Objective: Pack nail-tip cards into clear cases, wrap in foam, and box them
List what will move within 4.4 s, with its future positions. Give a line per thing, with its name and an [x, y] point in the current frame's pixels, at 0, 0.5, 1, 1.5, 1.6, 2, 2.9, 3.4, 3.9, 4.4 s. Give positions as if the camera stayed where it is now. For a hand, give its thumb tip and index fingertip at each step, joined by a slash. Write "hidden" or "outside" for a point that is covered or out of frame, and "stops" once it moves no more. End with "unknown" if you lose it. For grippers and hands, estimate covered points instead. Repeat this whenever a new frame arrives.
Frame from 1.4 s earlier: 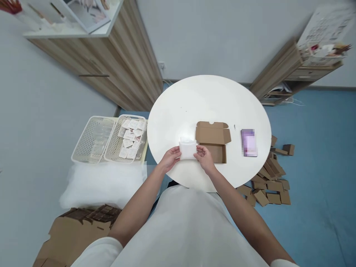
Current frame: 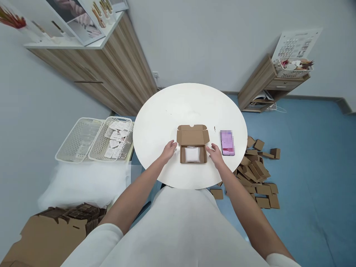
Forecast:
brown cardboard mailer box: [193, 152] [191, 148] [190, 152] [193, 154] [192, 157] [192, 159] [182, 162] [176, 162] [176, 163] [176, 157]
left hand: [176, 143]/[175, 142] [172, 134]/[178, 136] [168, 134]/[180, 137] [165, 141]/[180, 145] [166, 143]/[181, 148] [179, 150]/[181, 147] [169, 169]/[168, 165] [159, 175]/[164, 161] [164, 173]/[165, 156] [162, 156]/[166, 151]
right hand: [208, 147]/[211, 144] [212, 138]/[204, 135] [211, 142]/[202, 139] [214, 146]/[203, 145] [215, 147]/[203, 147] [211, 152]/[203, 151] [191, 177]/[195, 165] [182, 181]/[185, 171] [183, 178]/[187, 166] [185, 162]/[188, 155]

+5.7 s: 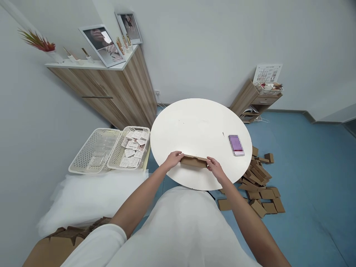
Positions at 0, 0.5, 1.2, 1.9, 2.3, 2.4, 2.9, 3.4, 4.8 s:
brown cardboard mailer box: [194, 161] [194, 162] [202, 164] [206, 166] [229, 170] [236, 170] [292, 182] hidden hidden
left hand: [184, 154]/[184, 155] [183, 160]/[183, 154] [193, 174]/[191, 164] [199, 170]/[193, 160] [224, 171]/[216, 164] [232, 171]/[223, 165] [286, 181]/[276, 176] [270, 180]/[263, 175] [187, 178]/[182, 175]
right hand: [208, 160]/[207, 158] [205, 165]/[206, 160] [209, 176]/[214, 167] [216, 169]/[219, 164] [241, 174]/[240, 166] [248, 175]/[247, 168] [303, 195]/[309, 194] [293, 191]/[295, 190] [197, 173]/[195, 170]

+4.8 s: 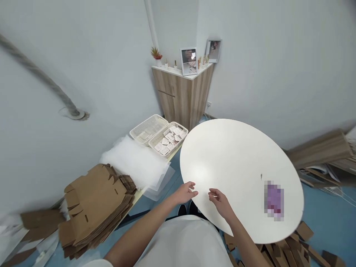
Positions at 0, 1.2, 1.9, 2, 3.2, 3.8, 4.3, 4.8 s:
card of pink nail tips: hidden hidden hidden hidden [167, 142] [168, 142] [157, 146] [176, 168]
left hand: [199, 191]/[196, 185] [158, 164]/[159, 161] unknown
right hand: [211, 194]/[210, 190] [171, 156]/[172, 153] [173, 144]/[173, 141] [173, 144]/[173, 140] [170, 140]/[170, 140] [171, 138]/[172, 137] [163, 141]/[164, 142] [177, 174]/[184, 163]

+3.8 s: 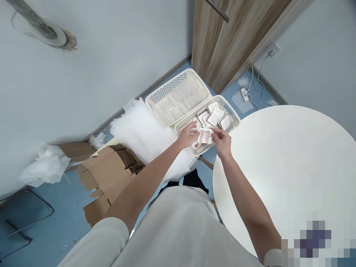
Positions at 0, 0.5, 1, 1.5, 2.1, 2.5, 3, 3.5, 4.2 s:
card of pink nail tips: [205, 136] [194, 156] [224, 213] [284, 265] [287, 255] [284, 243] [263, 209] [230, 176] [227, 171]
left hand: [200, 133]/[197, 123] [186, 158]/[185, 156] [215, 214]/[211, 207] outside/[279, 251] [286, 247]/[279, 229] [278, 246]/[280, 225] [255, 215]/[267, 199] [223, 178]/[232, 168] [218, 173]/[221, 161]
right hand: [212, 133]/[213, 130] [209, 156]/[207, 150] [227, 230]/[239, 208] outside/[294, 258] outside/[286, 257] [298, 253]/[288, 240] [266, 218]/[270, 201] [228, 183]/[238, 172] [226, 183]/[234, 175]

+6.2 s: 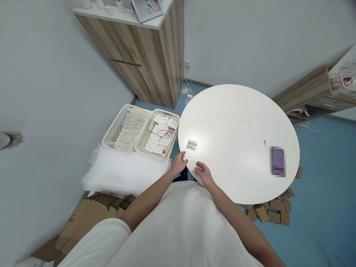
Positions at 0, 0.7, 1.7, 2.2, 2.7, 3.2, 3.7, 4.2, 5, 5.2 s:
clear hinged plastic case: hidden hidden hidden hidden [129, 130] [124, 132] [116, 162] [143, 197] [230, 187] [241, 181]
left hand: [186, 160]/[186, 152] [191, 184]/[189, 177] [135, 178]/[134, 171] [121, 140]/[118, 133] [129, 130]/[124, 123] [121, 133]/[117, 128] [110, 165]/[110, 162] [134, 202]/[138, 190] [227, 192]/[222, 188] [243, 192]/[236, 189]
right hand: [195, 169]/[197, 162] [205, 185]/[203, 181] [149, 163]/[151, 158] [131, 137]/[129, 134] [129, 135]/[129, 130] [126, 138]/[123, 132] [120, 160]/[120, 148] [150, 196]/[154, 177] [242, 186]/[239, 171] [253, 189]/[248, 175]

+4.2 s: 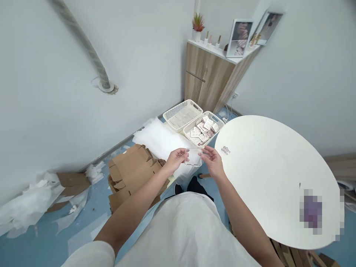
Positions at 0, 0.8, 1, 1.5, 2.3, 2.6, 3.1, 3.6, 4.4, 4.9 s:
clear hinged plastic case: [194, 156] [264, 189] [275, 192] [280, 199] [276, 198] [280, 196] [288, 197] [289, 201] [284, 199] [267, 193]
left hand: [190, 154]/[189, 152] [261, 191]/[256, 187] [276, 201]/[268, 196] [276, 200]/[269, 193] [269, 197]/[272, 186] [274, 195]/[273, 183] [278, 205]/[281, 183] [281, 208]/[283, 186] [271, 206]/[275, 188] [257, 201]/[261, 185]
right hand: [202, 156]/[205, 148] [278, 192]/[276, 182] [286, 204]/[281, 193] [293, 208]/[286, 199] [285, 208]/[287, 203] [281, 213]/[289, 198] [290, 214]/[291, 198] [293, 218]/[295, 202] [304, 203]/[291, 196] [272, 206]/[273, 201]

